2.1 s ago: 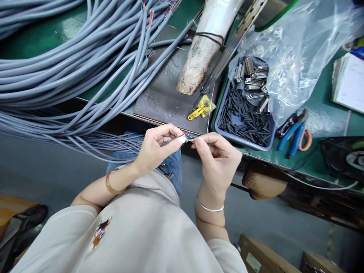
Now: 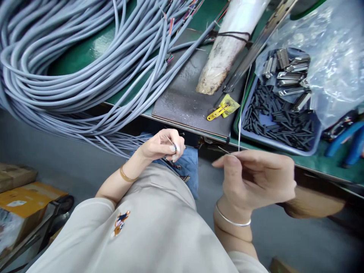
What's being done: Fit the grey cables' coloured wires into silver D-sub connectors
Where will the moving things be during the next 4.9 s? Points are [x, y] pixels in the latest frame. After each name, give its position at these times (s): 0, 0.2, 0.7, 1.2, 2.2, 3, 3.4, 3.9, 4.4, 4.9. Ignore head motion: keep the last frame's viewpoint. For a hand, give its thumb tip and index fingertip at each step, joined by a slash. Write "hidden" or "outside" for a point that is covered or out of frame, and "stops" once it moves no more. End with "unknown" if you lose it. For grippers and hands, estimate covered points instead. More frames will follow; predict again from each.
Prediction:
grey cable with coloured wire ends: [174, 146] [187, 136] [193, 134] [185, 140] [194, 140] [193, 143] [191, 140] [189, 138] [238, 182] [173, 126]
thin silver solder wire: [240, 125] [242, 121] [229, 124] [225, 131] [228, 117] [222, 117] [229, 116] [240, 123] [264, 96] [280, 78]
left hand: [179, 150]/[172, 151] [194, 137]/[183, 138] [201, 138]/[191, 138] [190, 143]/[186, 144] [202, 145]/[189, 146] [203, 152]/[192, 152] [197, 144]/[188, 147] [195, 140]/[186, 144] [235, 183]/[234, 195] [179, 126]/[172, 128]
right hand: [221, 154]/[224, 156] [228, 147]/[221, 143] [208, 146]/[201, 135] [192, 163]/[186, 151] [215, 143]/[209, 140] [202, 144]/[200, 147] [218, 142]/[215, 146] [226, 157]/[223, 153] [310, 105]/[315, 109] [287, 94]/[292, 93]

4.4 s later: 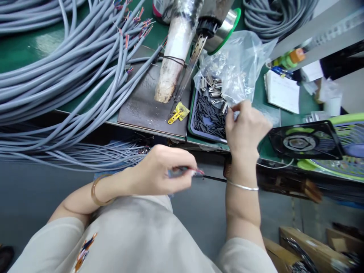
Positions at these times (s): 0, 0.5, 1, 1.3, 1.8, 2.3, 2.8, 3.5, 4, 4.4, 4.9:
grey cable with coloured wire ends: [192, 171] [140, 132] [162, 138] [164, 136] [164, 131] [162, 123] [162, 120] [162, 120] [162, 121] stops
silver D-sub connector: hidden hidden [230, 120] [190, 138] [179, 126] [172, 121] [174, 118] [174, 119] [172, 117] [173, 116] [171, 119]
thin silver solder wire: [202, 104] [210, 92] [208, 100] [189, 109] [189, 111] hidden hidden hidden hidden hidden hidden
left hand: [190, 172]/[191, 182] [145, 131]/[138, 134] [167, 139]/[159, 143] [172, 140]/[162, 141] [168, 133]/[165, 137] [168, 124]/[164, 129] [169, 122]/[164, 127] [170, 123]/[164, 126] [167, 123]/[163, 127] [169, 121]/[165, 128] [168, 125]/[164, 130]
right hand: [227, 110]/[229, 113] [215, 103]/[218, 103] [233, 121]/[240, 125] [191, 137]/[196, 141] [181, 133]/[182, 133] [178, 129]/[179, 132] [178, 126]/[179, 130] [178, 127]/[181, 131] [177, 127]/[178, 130] [176, 125]/[178, 127] [177, 127]/[179, 131]

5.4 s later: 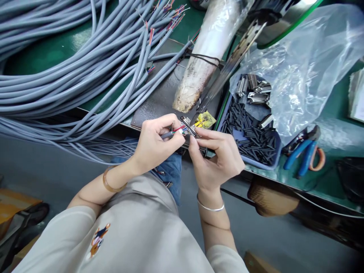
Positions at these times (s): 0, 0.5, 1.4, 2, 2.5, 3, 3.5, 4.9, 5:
grey cable with coloured wire ends: [176, 130] [177, 131] [174, 135] [177, 129] [177, 128] [176, 133] [174, 144] [176, 132] [175, 130]
silver D-sub connector: [189, 127] [190, 128] [187, 138] [189, 127] [190, 126] [188, 130] [186, 140] [185, 127] [185, 126]
thin silver solder wire: hidden hidden [225, 131] [205, 122] [203, 120] [205, 122] [207, 129] [203, 123] [203, 123]
left hand: [180, 135]/[176, 139] [181, 135]/[177, 139] [183, 142]/[175, 142] [183, 135]/[178, 138] [184, 132]/[179, 138] [182, 138]/[177, 131] [184, 149]/[178, 144] [185, 138]/[173, 138] [186, 136]/[174, 135]
right hand: [191, 137]/[193, 144] [191, 140]/[194, 148] [254, 169]/[277, 163] [193, 141]/[195, 146] [191, 139]/[192, 141] [190, 143]/[193, 148] [200, 148]/[205, 152] [190, 141]/[191, 146] [190, 140]/[191, 145]

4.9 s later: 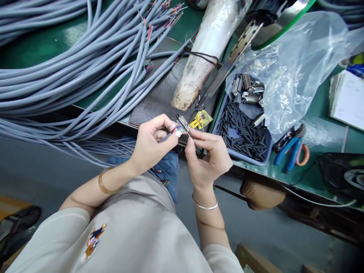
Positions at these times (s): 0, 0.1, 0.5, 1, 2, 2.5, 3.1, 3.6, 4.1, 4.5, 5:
silver D-sub connector: [184, 125] [184, 124] [186, 121] [186, 121] [189, 121] [188, 123] [189, 121] [190, 121] [188, 130] [188, 124] [187, 125]
thin silver solder wire: [201, 121] [201, 121] [200, 118] [199, 119] hidden hidden hidden hidden [215, 122] [211, 123] [208, 123]
left hand: [183, 136]/[172, 135] [185, 134]/[173, 133] [184, 127]/[173, 129] [185, 128]/[174, 129] [183, 129]/[175, 130] [184, 131]/[175, 133] [184, 128]/[177, 131] [183, 128]/[176, 130] [183, 140]/[173, 138] [184, 132]/[175, 132] [183, 133]/[174, 132]
right hand: [188, 139]/[189, 144] [188, 138]/[190, 143] [190, 135]/[192, 139] [186, 135]/[188, 140] [190, 136]/[193, 137] [189, 138]/[193, 142] [189, 133]/[193, 137] [187, 132]/[191, 138] [224, 149]/[242, 141] [190, 139]/[193, 143] [188, 139]/[190, 145]

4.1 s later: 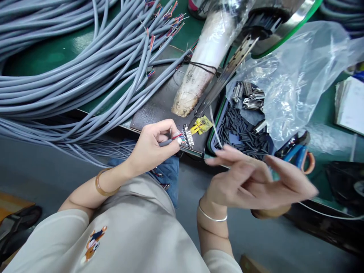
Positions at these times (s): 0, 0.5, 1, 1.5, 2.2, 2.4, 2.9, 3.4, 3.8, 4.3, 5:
grey cable with coloured wire ends: [176, 138] [177, 132] [176, 131] [178, 149] [175, 157] [176, 155] [164, 152] [172, 146] [176, 136] [176, 133] [177, 131]
silver D-sub connector: [188, 136] [188, 130] [187, 131] [193, 159] [186, 151] [184, 146] [181, 151] [183, 141] [185, 132] [187, 127] [188, 127]
thin silver solder wire: [215, 129] [211, 129] [207, 129] [204, 130] [217, 128] [212, 134] [225, 139] [208, 123] [212, 116] [212, 115] [204, 120]
left hand: [183, 145]/[173, 143] [184, 138]/[175, 138] [183, 139]/[174, 137] [190, 161]/[178, 153] [179, 161]/[177, 161] [180, 161]/[176, 157] [167, 160]/[163, 157] [182, 151]/[170, 148] [183, 139]/[176, 141] [189, 135]/[177, 137] [191, 136]/[177, 136]
right hand: [224, 155]/[241, 149] [190, 145]/[193, 149] [188, 144]/[190, 150] [190, 165]/[195, 172] [205, 156]/[205, 152] [186, 158]/[184, 156] [228, 171]/[245, 172] [187, 154]/[189, 160] [189, 148]/[191, 155] [190, 143]/[192, 148] [189, 142]/[190, 147]

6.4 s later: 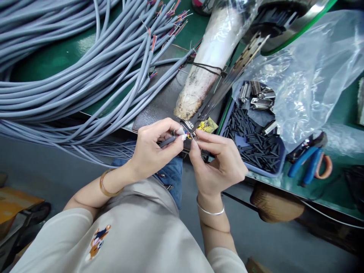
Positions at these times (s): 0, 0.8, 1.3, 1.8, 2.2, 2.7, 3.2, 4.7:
grey cable with coloured wire ends: [177, 136] [174, 169] [178, 169] [180, 160] [182, 160] [176, 160] [175, 152] [178, 134]
silver D-sub connector: [188, 128] [189, 169] [192, 171] [192, 164] [194, 166] [181, 163] [187, 148] [188, 129]
thin silver solder wire: hidden [265, 137] [246, 117] [206, 140] [207, 139] [203, 145] [205, 135] hidden
left hand: [183, 137]/[181, 139] [178, 178]/[180, 173] [182, 177]/[182, 172] [186, 167]/[182, 165] [188, 167]/[184, 165] [182, 168]/[183, 152] [185, 163]/[173, 154] [189, 142]/[174, 137]
right hand: [192, 141]/[193, 144] [279, 162]/[267, 160] [244, 140]/[251, 138] [200, 157]/[195, 158] [201, 155]/[198, 159] [185, 165]/[187, 163] [195, 159]/[195, 161] [195, 146]/[196, 151]

